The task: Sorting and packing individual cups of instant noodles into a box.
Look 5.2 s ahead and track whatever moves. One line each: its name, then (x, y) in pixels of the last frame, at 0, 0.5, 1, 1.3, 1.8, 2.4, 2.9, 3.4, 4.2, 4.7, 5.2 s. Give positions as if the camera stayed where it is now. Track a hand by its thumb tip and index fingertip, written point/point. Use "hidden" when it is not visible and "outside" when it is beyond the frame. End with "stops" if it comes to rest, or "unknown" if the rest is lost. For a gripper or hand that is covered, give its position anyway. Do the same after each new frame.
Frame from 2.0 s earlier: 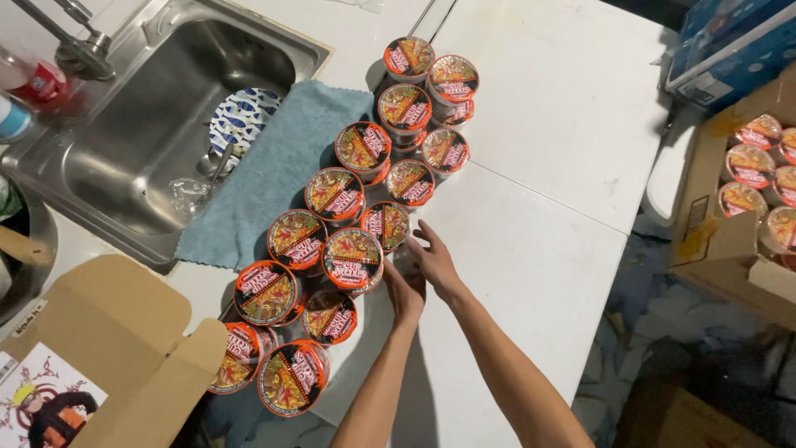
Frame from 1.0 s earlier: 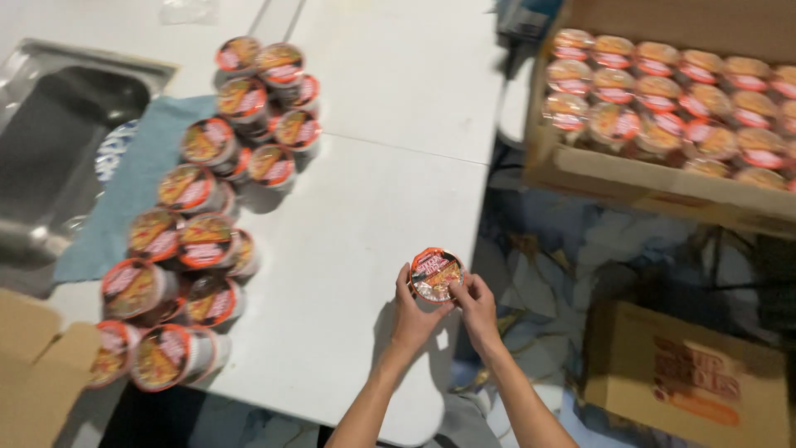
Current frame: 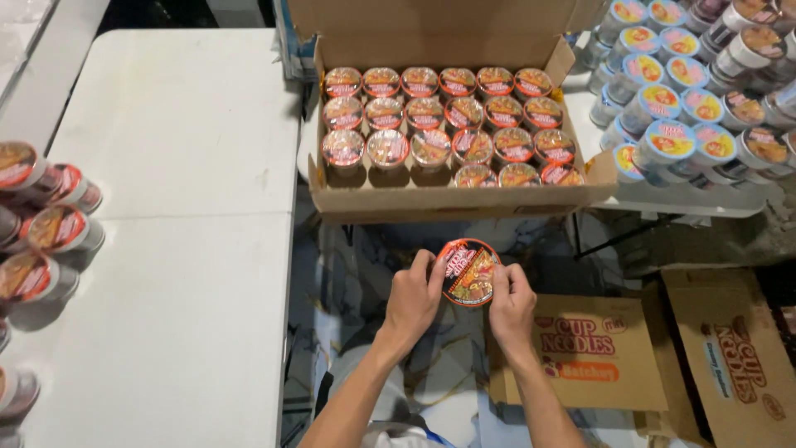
orange-rimmed instant noodle cup: (469, 273) (445, 170) (429, 196) (430, 205) (428, 203) (429, 182) stops
orange-rimmed instant noodle cup: (27, 277) (27, 277) (27, 277) (27, 277) (27, 277) (27, 277) (27, 277) (27, 277) (101, 286) (219, 282) (328, 155)
left hand: (443, 260)/(436, 265) (420, 134)/(414, 142) (414, 167)/(403, 170) (416, 187)/(404, 183) (416, 191)/(402, 185) (405, 166)/(392, 163) (224, 248)/(223, 245) (89, 307)/(36, 307) (123, 306)/(88, 298) (206, 288)/(199, 262) (311, 156)/(316, 151)
right hand: (500, 266)/(497, 283) (469, 150)/(470, 167) (447, 173)/(464, 177) (450, 181)/(464, 186) (453, 175)/(460, 179) (447, 151)/(452, 158) (281, 231)/(289, 231) (105, 274)/(105, 270) (118, 267)/(117, 263) (188, 256)/(198, 272) (358, 139)/(346, 133)

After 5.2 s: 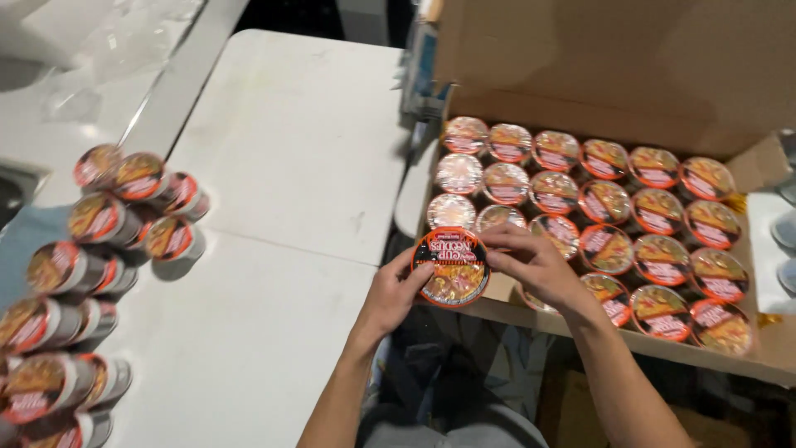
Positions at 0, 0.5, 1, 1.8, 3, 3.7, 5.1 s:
orange-rimmed instant noodle cup: (450, 268) (512, 263) (496, 275) (500, 270) (490, 268) stops
orange-rimmed instant noodle cup: (172, 239) (172, 239) (172, 239) (172, 239) (175, 231) (264, 299) (451, 258)
left hand: (431, 267)/(435, 250) (495, 258)/(483, 245) (482, 270)/(469, 258) (489, 269)/(476, 253) (189, 260)/(156, 241) (272, 307)/(252, 283) (433, 250)/(428, 245)
right hand: (490, 260)/(476, 241) (540, 254)/(534, 243) (521, 275)/(514, 258) (533, 274)/(524, 257) (213, 250)/(210, 222) (287, 292)/(301, 279) (462, 243)/(469, 245)

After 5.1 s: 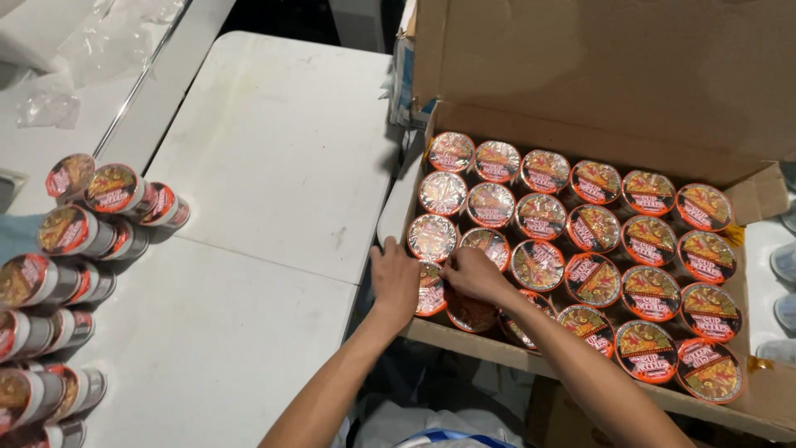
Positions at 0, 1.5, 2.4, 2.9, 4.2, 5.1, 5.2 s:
orange-rimmed instant noodle cup: outside outside (77, 435) (312, 405) (458, 134) stops
left hand: (408, 278)/(404, 273) (83, 416)/(8, 431) (161, 421)/(79, 420) outside/(301, 362) (442, 152)/(437, 147) (359, 230)/(345, 199) (326, 261)/(310, 229)
right hand: (441, 270)/(448, 272) (128, 364)/(128, 356) (148, 412)/(134, 387) (369, 427)/(376, 372) (479, 152)/(482, 132) (437, 235)/(427, 215) (390, 266)/(378, 244)

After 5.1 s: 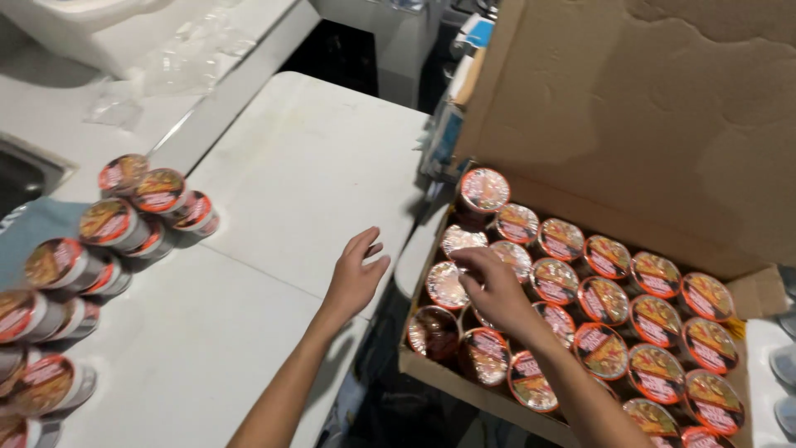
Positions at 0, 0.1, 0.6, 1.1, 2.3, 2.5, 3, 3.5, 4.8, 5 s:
orange-rimmed instant noodle cup: (50, 383) (50, 383) (50, 383) (50, 383) (75, 363) (113, 363) (239, 406) (376, 398) (544, 206) (544, 204)
left hand: (387, 260)/(377, 230) (354, 284)/(342, 252) (174, 422)/(154, 399) (107, 419)/(67, 416) (108, 365)/(65, 376) (129, 379)/(92, 368) (216, 411)/(215, 385) (385, 365)/(392, 351) (530, 220)/(514, 201) (528, 221)/(513, 203)
right hand: (461, 275)/(453, 256) (418, 296)/(409, 275) (194, 434)/(192, 406) (107, 406)/(105, 389) (128, 361)/(137, 337) (143, 352)/(152, 328) (285, 379)/(295, 387) (399, 414)/(399, 441) (553, 222)/(548, 239) (552, 218)/(548, 239)

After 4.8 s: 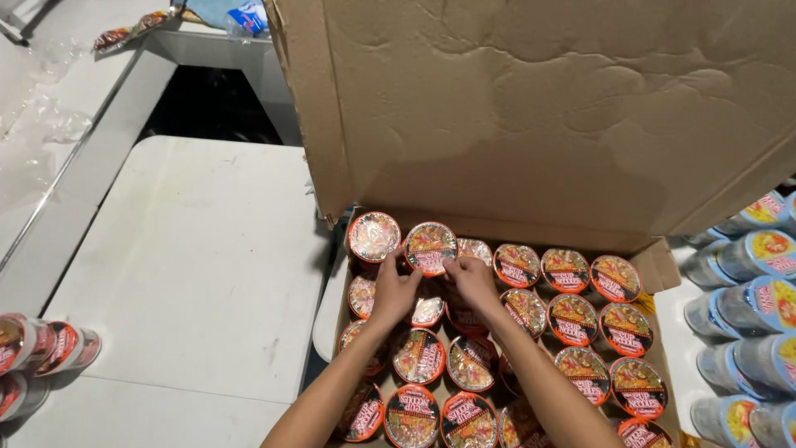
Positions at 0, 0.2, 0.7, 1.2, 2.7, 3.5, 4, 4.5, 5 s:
orange-rimmed instant noodle cup: outside outside outside outside outside (57, 445) outside (365, 432) (490, 280)
left hand: (420, 269)/(402, 248) (420, 268)/(402, 250) (382, 305)/(366, 285) (251, 426)/(241, 406) (44, 367)/outside outside outside (321, 435)/(324, 427) (487, 302)/(459, 267)
right hand: (446, 259)/(447, 277) (445, 256)/(447, 276) (443, 289)/(444, 299) (304, 385)/(310, 394) (68, 350)/(32, 316) (104, 410)/(95, 405) outside (417, 410)/(405, 381) (503, 296)/(506, 264)

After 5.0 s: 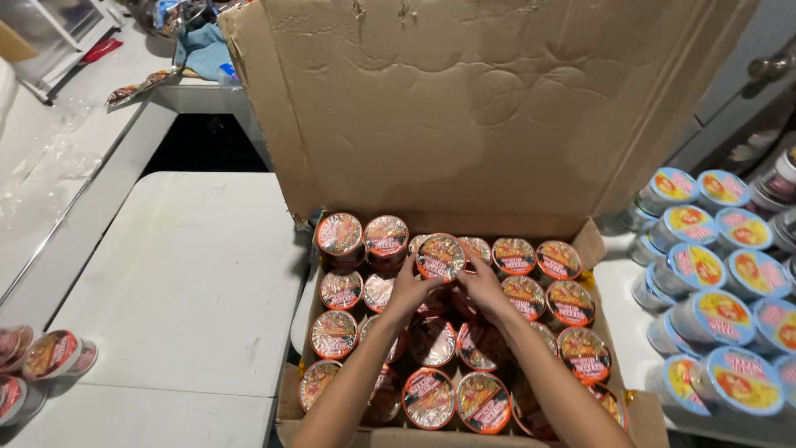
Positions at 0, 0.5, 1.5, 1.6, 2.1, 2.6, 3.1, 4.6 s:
orange-rimmed instant noodle cup: (440, 258) (430, 241) (424, 244) stops
orange-rimmed instant noodle cup: (53, 355) (53, 355) (53, 355) (53, 355) (53, 355) (53, 355) (75, 362) (422, 349)
left hand: (440, 278)/(417, 253) (434, 266)/(417, 245) (197, 429)/(194, 392) outside/(153, 423) (100, 447)/(96, 430) (88, 377)/(46, 390) (108, 373)/(52, 386) (417, 398)/(396, 321)
right hand: (457, 274)/(459, 248) (450, 249)/(450, 242) (244, 370)/(242, 368) (201, 395)/(200, 392) (102, 413)/(110, 416) (78, 344)/(81, 344) (95, 346)/(107, 334) (449, 368)/(451, 349)

